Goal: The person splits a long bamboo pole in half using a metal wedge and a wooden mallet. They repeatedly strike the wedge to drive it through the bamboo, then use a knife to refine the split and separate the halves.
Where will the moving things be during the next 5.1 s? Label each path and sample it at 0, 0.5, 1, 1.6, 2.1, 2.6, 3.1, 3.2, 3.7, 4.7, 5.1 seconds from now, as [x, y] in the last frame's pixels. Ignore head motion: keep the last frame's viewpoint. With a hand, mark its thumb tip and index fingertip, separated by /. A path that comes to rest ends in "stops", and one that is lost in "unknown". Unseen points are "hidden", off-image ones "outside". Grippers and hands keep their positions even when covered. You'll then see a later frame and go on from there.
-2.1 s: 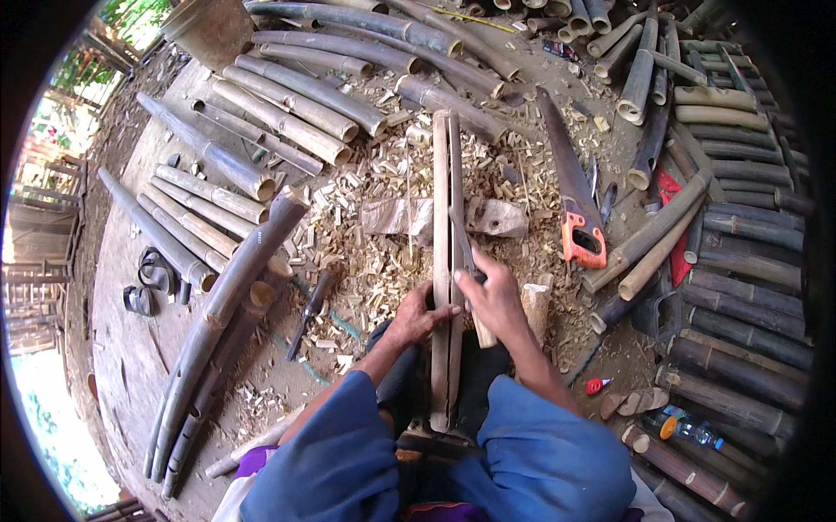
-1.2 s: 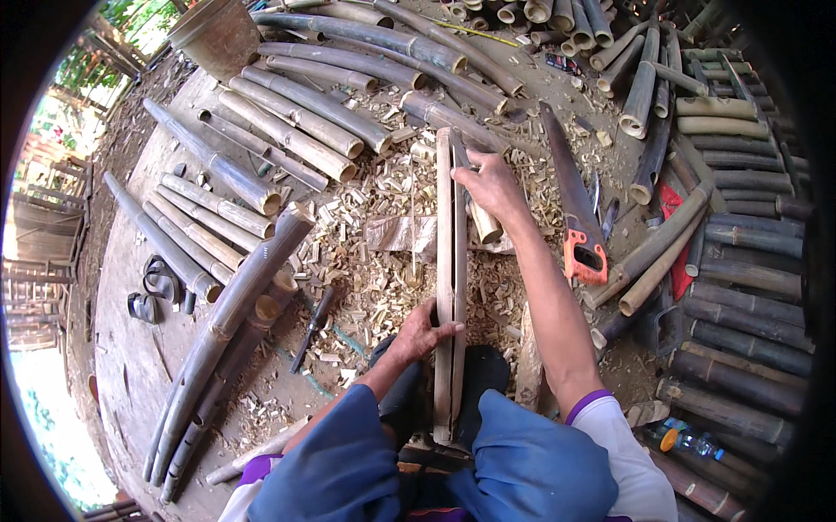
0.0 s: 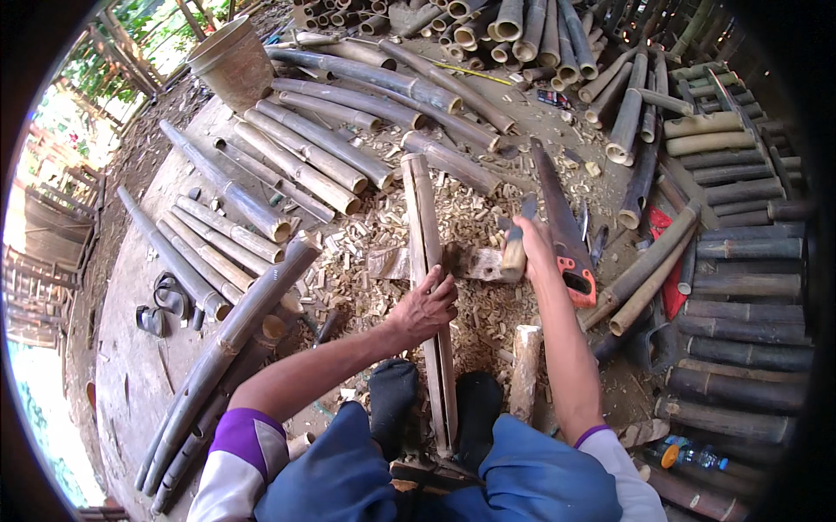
slit tan bamboo tube: [432, 298] [427, 306] [456, 302] [451, 303] [448, 298] stops
curved knife with wooden handle: [517, 238] [508, 297] [488, 367] [482, 377] [473, 326] [477, 290] [481, 295] [479, 278] [473, 231] [465, 213] [475, 214]
left hand: [436, 316]/[450, 303] [449, 361]/[428, 338] [468, 351]/[438, 327] [463, 348]/[446, 341] [457, 348]/[445, 338] [459, 353]/[447, 338] [460, 355]/[447, 340] [460, 355]/[446, 341] [463, 352]/[442, 343] stops
right hand: [516, 217]/[517, 221] [503, 287]/[497, 277] [480, 364]/[477, 347] [478, 371]/[469, 359] [470, 317]/[462, 314] [471, 280]/[464, 275] [477, 282]/[470, 283] [475, 265]/[468, 267] [468, 217]/[462, 222] [460, 205]/[465, 196] [470, 194]/[465, 198]

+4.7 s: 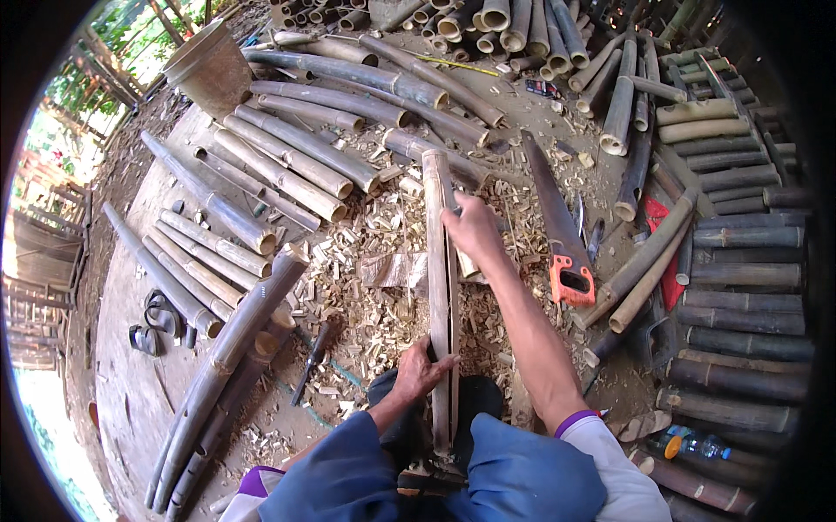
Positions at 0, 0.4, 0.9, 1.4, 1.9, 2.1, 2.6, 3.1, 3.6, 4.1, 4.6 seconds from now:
curved knife with wooden handle: [455, 215] [465, 217] [491, 289] [476, 376] [465, 373] [464, 372] [465, 324] [458, 262] [461, 236] [461, 231] [467, 211]
right hand: [449, 208]/[453, 197] [459, 196]/[454, 200] [480, 282]/[475, 280] [469, 390]/[480, 347] [460, 391]/[471, 348] [457, 388]/[471, 346] [454, 331]/[469, 298] [454, 268]/[467, 237] [452, 245]/[466, 215] [454, 231]/[462, 210] [462, 211]/[465, 199]

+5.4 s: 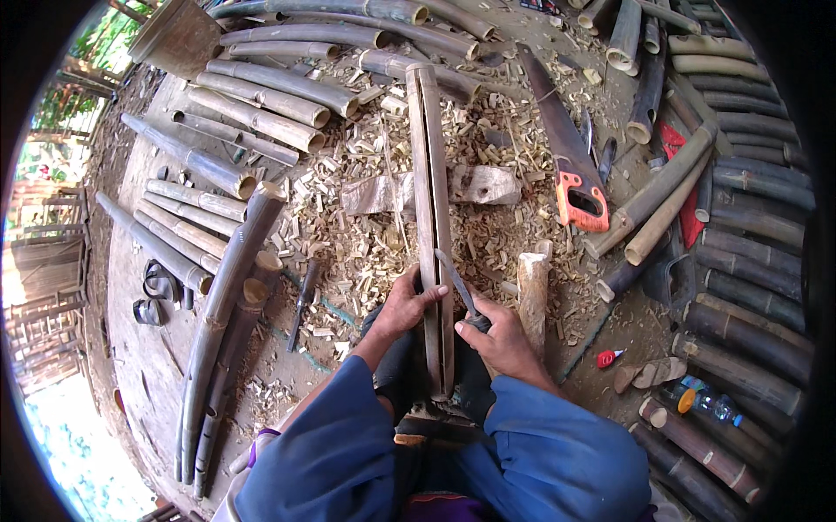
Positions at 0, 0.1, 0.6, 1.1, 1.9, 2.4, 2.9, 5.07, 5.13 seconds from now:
slit tan bamboo tube: [434, 228] [433, 229] [431, 229] [432, 227] [439, 226] [441, 222] [441, 222] [448, 214] [444, 223]
curved knife with wooden handle: [473, 311] [472, 309] [463, 283] [465, 262] [454, 184] [450, 155] [453, 148] [465, 128] [465, 150]
right hand: [461, 326]/[466, 288] [460, 325]/[465, 286] [452, 295]/[453, 272] [452, 269]/[456, 241] [440, 185]/[439, 170] [438, 161]/[443, 146] [440, 154]/[444, 138] [445, 117]/[444, 111] [450, 144]/[446, 137]

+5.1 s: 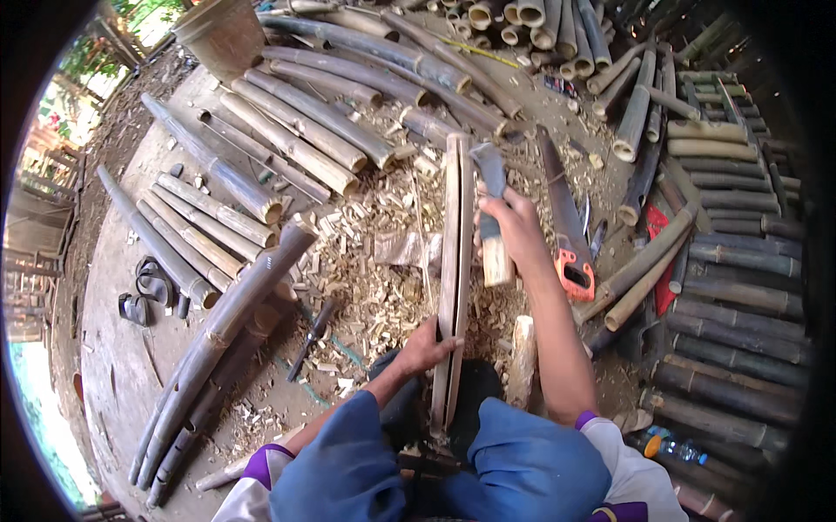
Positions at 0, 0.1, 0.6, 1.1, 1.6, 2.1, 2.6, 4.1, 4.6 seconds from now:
slit tan bamboo tube: [455, 281] [449, 289] [444, 291] [443, 293] [447, 293] [446, 312] [444, 311] [457, 289] [464, 201]
curved knife with wooden handle: [492, 213] [491, 233] [480, 370] [482, 334] [504, 235] [485, 321] [478, 260] [551, 298] [623, 358]
left hand: [460, 352]/[443, 333] [457, 348]/[439, 330] [459, 345]/[438, 330] [457, 345]/[430, 334] [462, 352]/[430, 336] [456, 342]/[438, 335] [459, 345]/[428, 335] [463, 335]/[458, 315] [514, 232]/[480, 149]
right hand: [480, 202]/[476, 194] [482, 227]/[476, 218] [471, 376]/[467, 357] [475, 330]/[468, 322] [495, 227]/[493, 224] [476, 323]/[472, 305] [471, 246]/[467, 243] [548, 291]/[539, 273] [637, 350]/[619, 329]

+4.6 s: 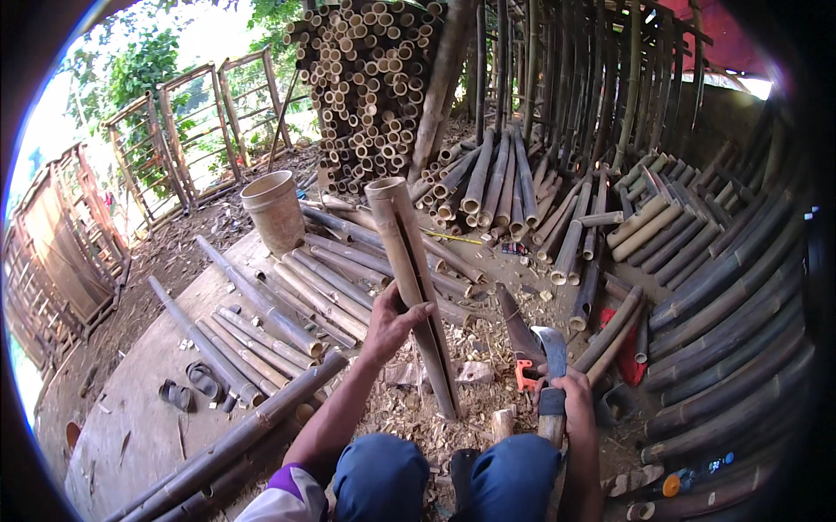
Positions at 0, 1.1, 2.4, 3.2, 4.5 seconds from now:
slit tan bamboo tube: [418, 303] [432, 307] [384, 320] [415, 291] [397, 302]
curved knife with wooden handle: [553, 385] [512, 288] [463, 438] [493, 293] [459, 353]
left hand: [436, 308]/[425, 284] [423, 184]/[440, 182] [340, 178]/[357, 186] [386, 171]/[403, 172] [358, 172]/[369, 176]
right hand: [558, 374]/[542, 369] [503, 258]/[482, 263] [462, 428]/[452, 431] [490, 297]/[482, 268] [463, 361]/[445, 336]

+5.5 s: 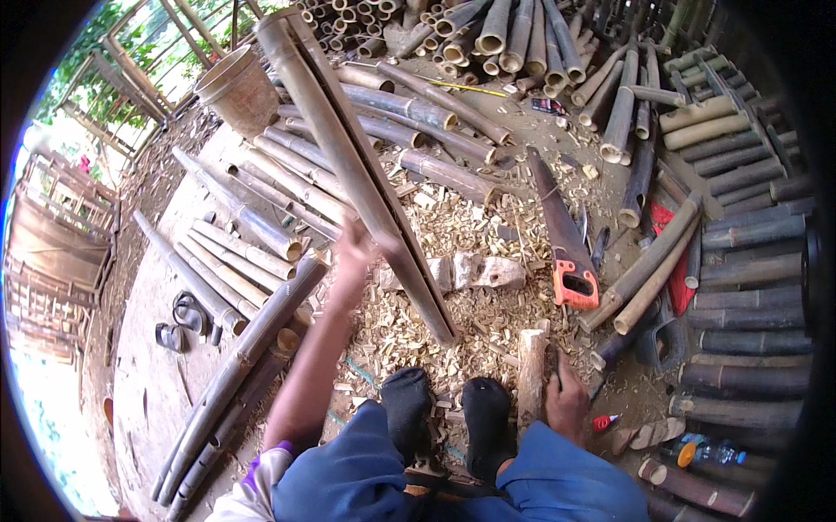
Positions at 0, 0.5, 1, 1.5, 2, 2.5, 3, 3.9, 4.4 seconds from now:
slit tan bamboo tube: [363, 193] [389, 234] [306, 358] [283, 390] stops
curved knife with wooden handle: [554, 372] [559, 395] [560, 397] [557, 402] [557, 418] [557, 418] [557, 418] hidden hidden
whole gray-green bamboo tube: [645, 264] [645, 264] [645, 264] [645, 264] [645, 264] [641, 261] [649, 286] [505, 291] [469, 332]
thin bamboo sliver: hidden [424, 275] [424, 275] [424, 275] [424, 275] [424, 275] [424, 275] [424, 275] [397, 254]
left hand: [391, 228]/[368, 199] [402, 292]/[384, 271] [287, 447]/[272, 421] [252, 453]/[247, 446] [380, 405]/[369, 418] [438, 400]/[426, 403] [445, 400]/[430, 403] [493, 398]/[485, 357] [416, 270]/[427, 280]
right hand: [555, 379]/[565, 349] [555, 412]/[572, 381] [554, 413]/[571, 380] [548, 418]/[567, 386] [639, 318]/[645, 312] [611, 268]/[650, 259] [628, 316]/[641, 303] [482, 309]/[501, 278] [456, 342]/[473, 320]

